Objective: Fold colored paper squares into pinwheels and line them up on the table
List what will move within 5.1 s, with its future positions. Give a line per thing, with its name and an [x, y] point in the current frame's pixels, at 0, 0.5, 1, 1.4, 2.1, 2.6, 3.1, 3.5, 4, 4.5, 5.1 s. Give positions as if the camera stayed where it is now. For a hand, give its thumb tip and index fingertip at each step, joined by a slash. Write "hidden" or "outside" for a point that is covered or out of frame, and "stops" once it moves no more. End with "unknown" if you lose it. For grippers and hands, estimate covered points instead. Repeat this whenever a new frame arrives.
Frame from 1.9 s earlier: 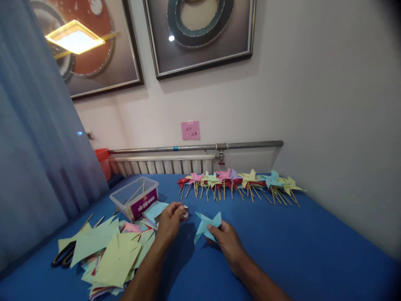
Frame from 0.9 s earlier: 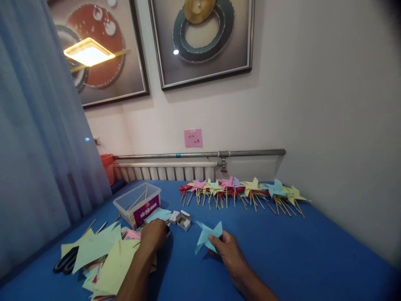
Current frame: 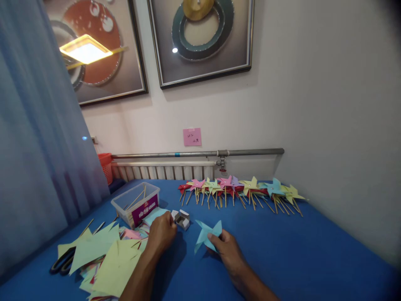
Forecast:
left hand: [169, 224]/[172, 225] [198, 232]/[195, 234] [201, 227]/[196, 229] [203, 230]/[198, 233] [203, 232]/[205, 233] [207, 232]/[207, 233] [208, 231]/[206, 235] [207, 232]/[204, 237] [205, 233]/[203, 238] [204, 233]/[202, 237] [204, 231]/[199, 234]
right hand: [206, 230]/[208, 236] [207, 229]/[210, 234] [208, 227]/[210, 231] [205, 230]/[206, 233] [207, 229]/[209, 230] [205, 229]/[205, 228] [204, 230]/[203, 230] [204, 231]/[202, 230] [203, 232]/[205, 233] [203, 233]/[207, 238] unknown

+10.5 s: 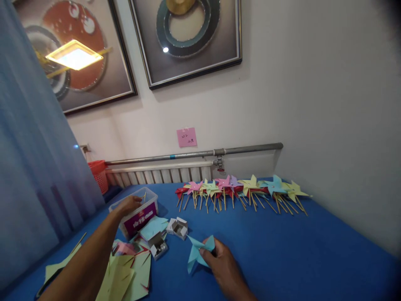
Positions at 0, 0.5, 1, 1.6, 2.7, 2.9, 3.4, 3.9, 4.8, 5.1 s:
light blue paper pinwheel: [200, 251] [206, 242] [221, 226] [216, 231] [214, 233] [213, 233] [218, 231] [217, 232] [214, 235] [214, 234]
thin wooden stick: hidden [153, 196] [199, 238] [201, 237] [203, 258] [204, 256] [204, 254] [201, 243] [203, 246] [203, 246]
left hand: [143, 202]/[143, 202] [154, 200]/[158, 205] [193, 232]/[194, 249] [209, 247]/[207, 247] [196, 262]/[202, 263] [197, 257]/[199, 258] [196, 254]/[197, 257] [193, 247]/[197, 248] [203, 249]/[200, 254] [203, 249]/[198, 253]
right hand: [199, 248]/[202, 250] [203, 239]/[206, 240] [219, 226]/[227, 230] [211, 232]/[218, 231] [210, 233]/[216, 233] [210, 233]/[215, 233] [214, 230]/[222, 231] [213, 231]/[219, 232] [210, 233]/[215, 233] [211, 233]/[216, 233]

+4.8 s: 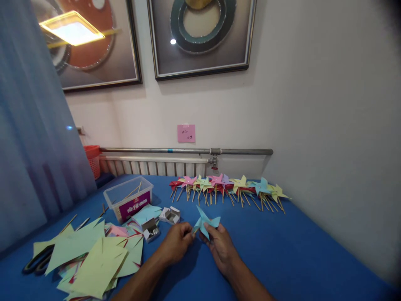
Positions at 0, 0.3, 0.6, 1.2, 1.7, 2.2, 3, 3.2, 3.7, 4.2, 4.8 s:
light blue paper pinwheel: [205, 223] [205, 222] [205, 222] [204, 223] [203, 223] [204, 223] [205, 223] [206, 222] [212, 220] [214, 218] [203, 205]
thin wooden stick: [193, 232] [193, 232] [193, 232] [193, 233] [193, 233] [193, 233] [196, 233] [197, 233] [199, 231] [201, 229] [193, 219]
left hand: [194, 234]/[190, 239] [193, 235]/[188, 238] [194, 235]/[188, 238] [195, 235]/[189, 238] [192, 234]/[188, 238] [192, 234]/[188, 238] [194, 235]/[192, 239] [194, 235]/[192, 239] [189, 236]/[192, 240] [188, 235]/[192, 240] [184, 227]/[187, 232]
right hand: [202, 221]/[205, 222] [202, 220]/[206, 222] [201, 221]/[205, 222] [202, 221]/[205, 222] [202, 221]/[205, 222] [201, 221]/[204, 223] [202, 220]/[205, 222] [203, 220]/[206, 221] [209, 218]/[213, 219] [211, 216]/[214, 218] [215, 211]/[212, 219]

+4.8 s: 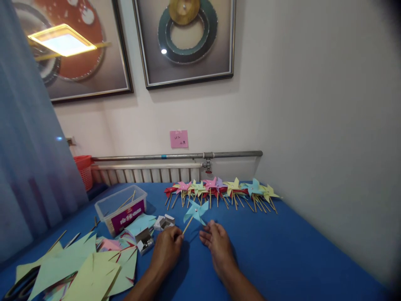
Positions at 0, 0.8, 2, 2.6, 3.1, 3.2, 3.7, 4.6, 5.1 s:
light blue paper pinwheel: [196, 211] hidden [191, 184] stops
thin wooden stick: [187, 226] hidden [189, 199] stops
light blue slit paper square: [140, 224] [140, 224] [140, 224] [140, 224] [140, 224] [140, 224] hidden hidden [141, 209]
right hand: [209, 217]/[207, 225] [193, 226]/[195, 239] stops

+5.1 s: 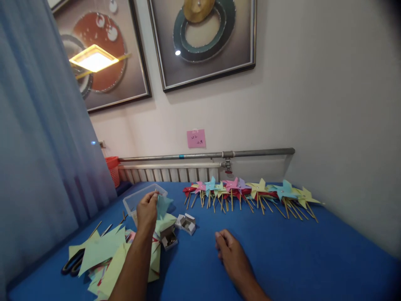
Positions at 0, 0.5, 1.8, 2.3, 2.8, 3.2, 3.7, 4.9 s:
light blue slit paper square: [162, 207] [221, 239] [215, 240] [217, 239] [216, 237] [216, 236] [217, 239] [217, 242]
left hand: [157, 195]/[161, 194] [214, 234]/[223, 235] [201, 229]/[207, 232] [206, 233]/[212, 236] [202, 230]/[205, 234] [205, 232]/[209, 233] [208, 231]/[208, 236] [201, 231]/[208, 234]
right hand: [214, 229]/[217, 244] [220, 226]/[209, 238] [213, 228]/[211, 238] [213, 229]/[210, 232] [213, 231]/[213, 236] [213, 230]/[212, 232] [213, 232]/[212, 231] [211, 234]/[209, 235]

